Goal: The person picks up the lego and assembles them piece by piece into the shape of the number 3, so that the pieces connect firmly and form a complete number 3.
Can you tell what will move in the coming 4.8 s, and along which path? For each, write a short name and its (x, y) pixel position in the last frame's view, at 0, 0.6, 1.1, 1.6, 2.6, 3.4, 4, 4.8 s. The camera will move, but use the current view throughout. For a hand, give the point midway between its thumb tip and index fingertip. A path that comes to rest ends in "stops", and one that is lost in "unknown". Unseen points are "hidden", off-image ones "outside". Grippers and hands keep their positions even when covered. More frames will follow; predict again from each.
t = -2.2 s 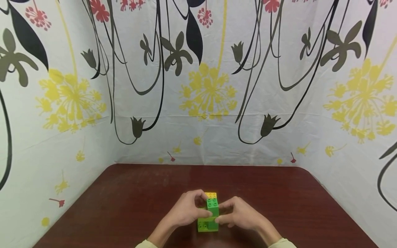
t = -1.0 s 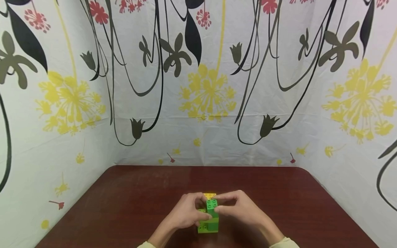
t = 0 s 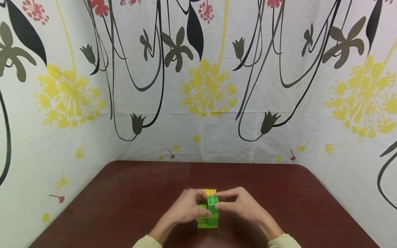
left hand: (214, 210) (214, 210) (214, 210) (204, 197) (204, 195) stops

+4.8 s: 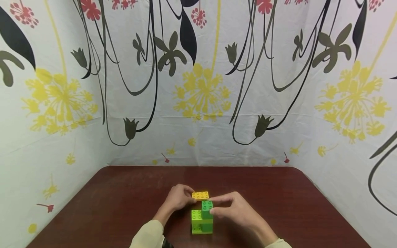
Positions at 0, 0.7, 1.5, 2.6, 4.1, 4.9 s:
flat yellow lego plate: (200, 196) (198, 194) (198, 192) (200, 196) (202, 202) (202, 204)
left hand: (199, 197) (197, 196) (196, 197) (197, 200) (198, 206) (198, 208)

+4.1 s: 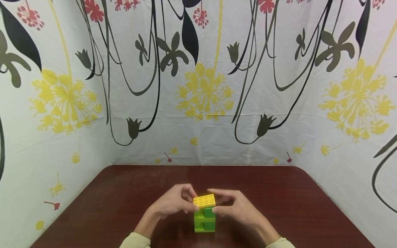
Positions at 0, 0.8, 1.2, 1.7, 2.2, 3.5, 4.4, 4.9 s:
left hand: (200, 205) (200, 206) (200, 206) (200, 207) (201, 207) (201, 206) (199, 218) (199, 215)
right hand: (214, 200) (214, 201) (214, 202) (214, 200) (214, 201) (215, 202) (216, 209) (214, 213)

